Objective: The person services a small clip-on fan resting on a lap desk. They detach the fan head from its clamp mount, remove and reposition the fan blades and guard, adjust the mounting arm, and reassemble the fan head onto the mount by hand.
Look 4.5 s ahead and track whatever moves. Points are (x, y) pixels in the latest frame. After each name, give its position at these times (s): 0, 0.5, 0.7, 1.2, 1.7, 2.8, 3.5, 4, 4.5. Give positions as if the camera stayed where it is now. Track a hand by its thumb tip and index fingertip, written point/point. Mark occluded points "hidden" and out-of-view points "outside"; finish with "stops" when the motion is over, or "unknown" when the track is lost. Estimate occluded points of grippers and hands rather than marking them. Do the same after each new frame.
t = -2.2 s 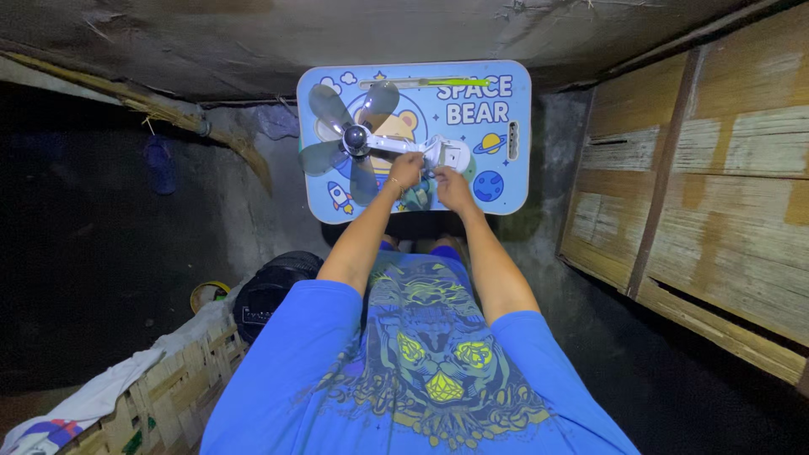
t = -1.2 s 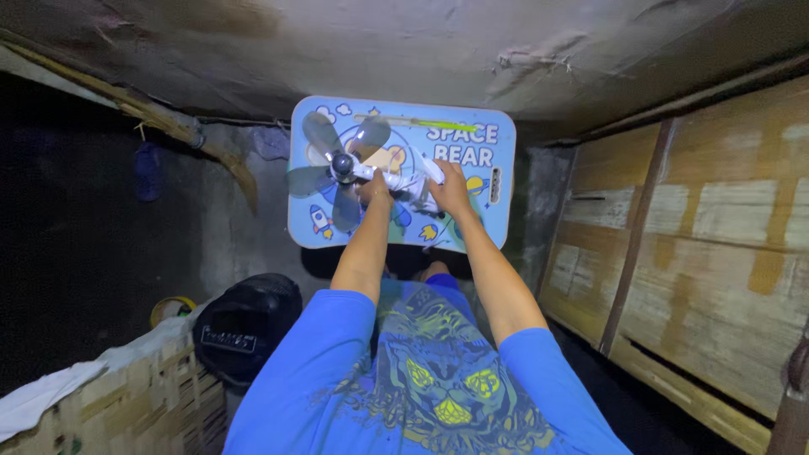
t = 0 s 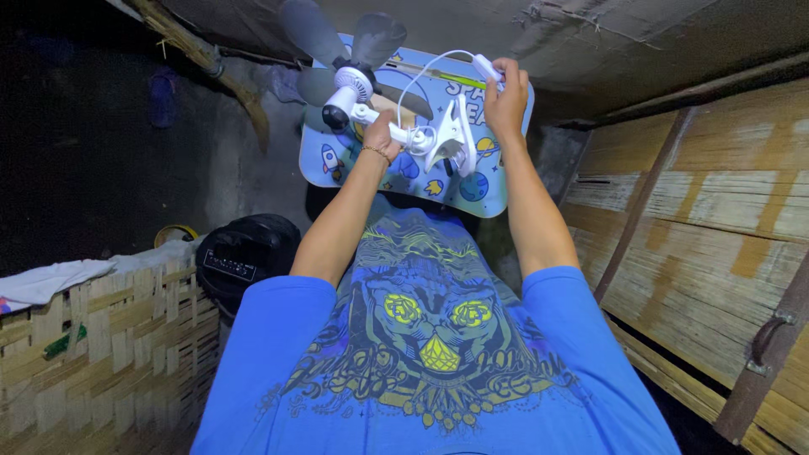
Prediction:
white clip-on fan with gray blades and cord: (367, 115) (375, 110) (392, 106) (393, 109) (393, 102) (380, 100) (402, 84) (420, 86) (436, 67)
left hand: (395, 98)/(398, 100) (389, 84)/(406, 80) (396, 85)/(418, 82) (396, 77)/(390, 61) (389, 47)/(410, 42) (358, 29)/(379, 32) (354, 23)/(376, 16) (362, 28)/(391, 20) (368, 26)/(410, 23)
right hand: (490, 76)/(494, 60) (477, 76)/(437, 107) (456, 61)/(435, 82) (427, 62)/(415, 70) (452, 62)/(445, 57) (467, 104)/(462, 103) (387, 149)/(384, 146) (446, 94)/(449, 84) (438, 82)/(443, 52)

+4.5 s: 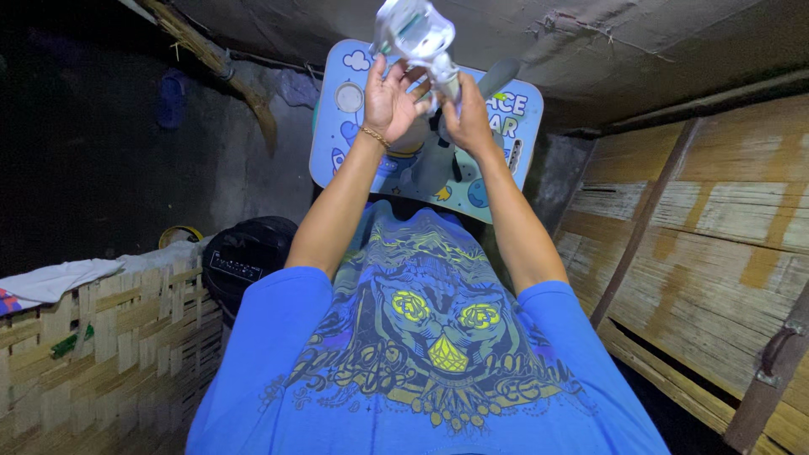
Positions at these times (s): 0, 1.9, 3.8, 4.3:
white clip-on fan with gray blades and cord: (445, 86) (450, 125) (496, 112) (509, 119)
left hand: (381, 47)/(422, 45) (408, 4)/(389, 7) (378, 38)/(358, 26) (386, 108)/(396, 66)
right hand: (446, 100)/(452, 72) (425, 127)/(428, 107) (496, 69)/(494, 74) (539, 68)/(504, 76)

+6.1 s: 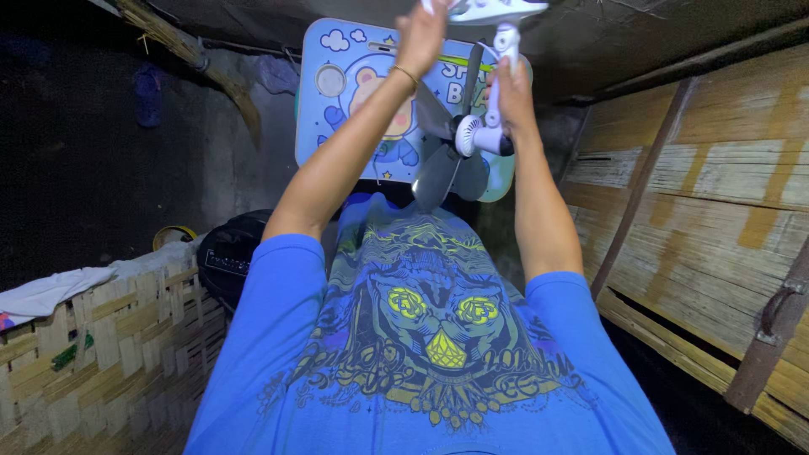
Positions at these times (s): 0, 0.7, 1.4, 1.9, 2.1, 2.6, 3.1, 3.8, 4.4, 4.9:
white clip-on fan with gray blades and cord: (496, 101) (474, 108) (492, 117) (520, 113) (499, 122) (483, 144) (470, 146) (441, 105) (409, 96) (405, 96)
left hand: outside (489, 75)/(472, 38) (441, 167)/(434, 127) (360, 44)/(359, 54) (324, 10)/(330, 11) (323, 32)/(324, 25) (357, 67)/(364, 72) (451, 118)/(426, 60) (401, 110)/(394, 94) (392, 118)/(391, 104)
right hand: (497, 52)/(495, 55) (441, 85)/(456, 47) (491, 78)/(489, 61) (512, 85)/(513, 62) (478, 94)/(479, 76) (473, 131)/(464, 115) (469, 137)/(460, 123) (455, 42)/(425, 60) (481, 59)/(487, 42) (508, 51)/(480, 50)

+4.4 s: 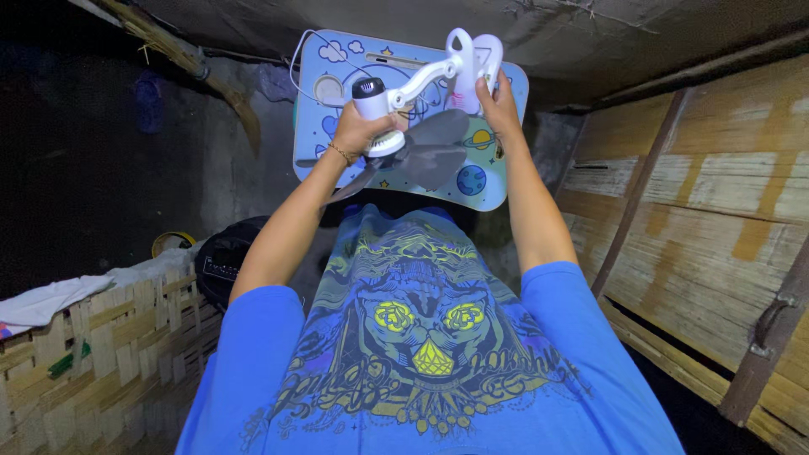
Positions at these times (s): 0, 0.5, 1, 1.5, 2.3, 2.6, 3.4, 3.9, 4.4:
white clip-on fan with gray blades and cord: (404, 104) (401, 104) (393, 94) (392, 93) (379, 109) (375, 88) (350, 72) (335, 60) (336, 73)
left hand: (396, 118)/(389, 102) (387, 125)/(386, 111) (382, 99)/(343, 68) (385, 83)/(367, 79) (364, 121)/(352, 65) (336, 56)/(324, 10) (360, 57)/(345, 48) (306, 43)/(323, 29) (330, 52)/(325, 30)
right hand: (474, 67)/(481, 51) (501, 60)/(474, 59) (495, 56)/(479, 47) (487, 57)/(489, 36) (467, 99)/(472, 63) (466, 102)/(476, 74) (434, 107)/(464, 75) (420, 104)/(444, 79) (418, 111)/(466, 93)

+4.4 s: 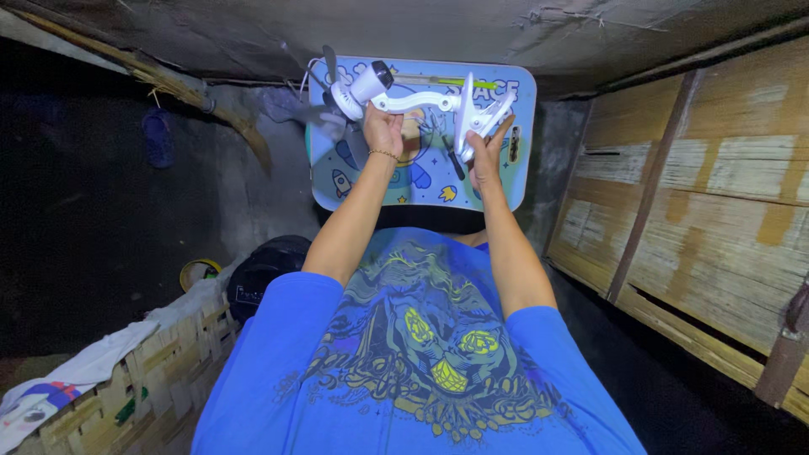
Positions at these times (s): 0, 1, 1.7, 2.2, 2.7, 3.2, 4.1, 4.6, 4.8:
white clip-on fan with gray blades and cord: (388, 104) (342, 133) (374, 130) (389, 126) (403, 120) (420, 126) (414, 104) stops
left hand: (385, 87)/(377, 66) (329, 88)/(333, 96) (400, 117)/(391, 123) (426, 135)/(417, 116) (431, 119)/(420, 112) (440, 119)/(430, 103) (454, 100)/(424, 63) (449, 118)/(402, 93) (457, 105)/(437, 99)
right hand: (468, 131)/(508, 107) (448, 161)/(440, 136) (455, 86)/(454, 77) (469, 100)/(467, 102) (464, 138)/(459, 100) (460, 143)/(446, 99) (453, 114)/(441, 92) (447, 122)/(430, 97) (440, 117)/(437, 99)

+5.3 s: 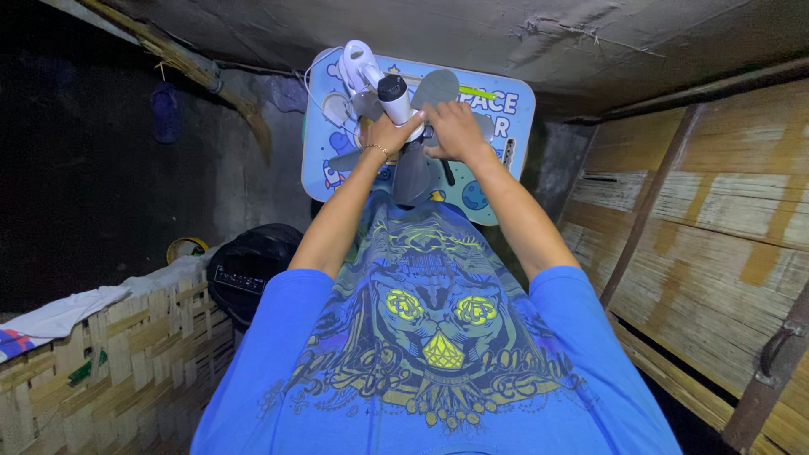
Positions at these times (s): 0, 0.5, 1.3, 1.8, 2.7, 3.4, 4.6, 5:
left hand: (432, 109)/(414, 107) (424, 106)/(403, 104) (418, 100)/(396, 104) (405, 77)/(372, 91) (400, 78)/(363, 46) (407, 77)/(370, 43) (421, 109)/(406, 118) (428, 99)/(409, 116)
right hand: (425, 150)/(425, 107) (419, 146)/(424, 118) (417, 141)/(422, 108) (408, 146)/(415, 116) (407, 144)/(416, 109) (411, 146)/(419, 116) (501, 81)/(503, 62) (457, 86)/(433, 89)

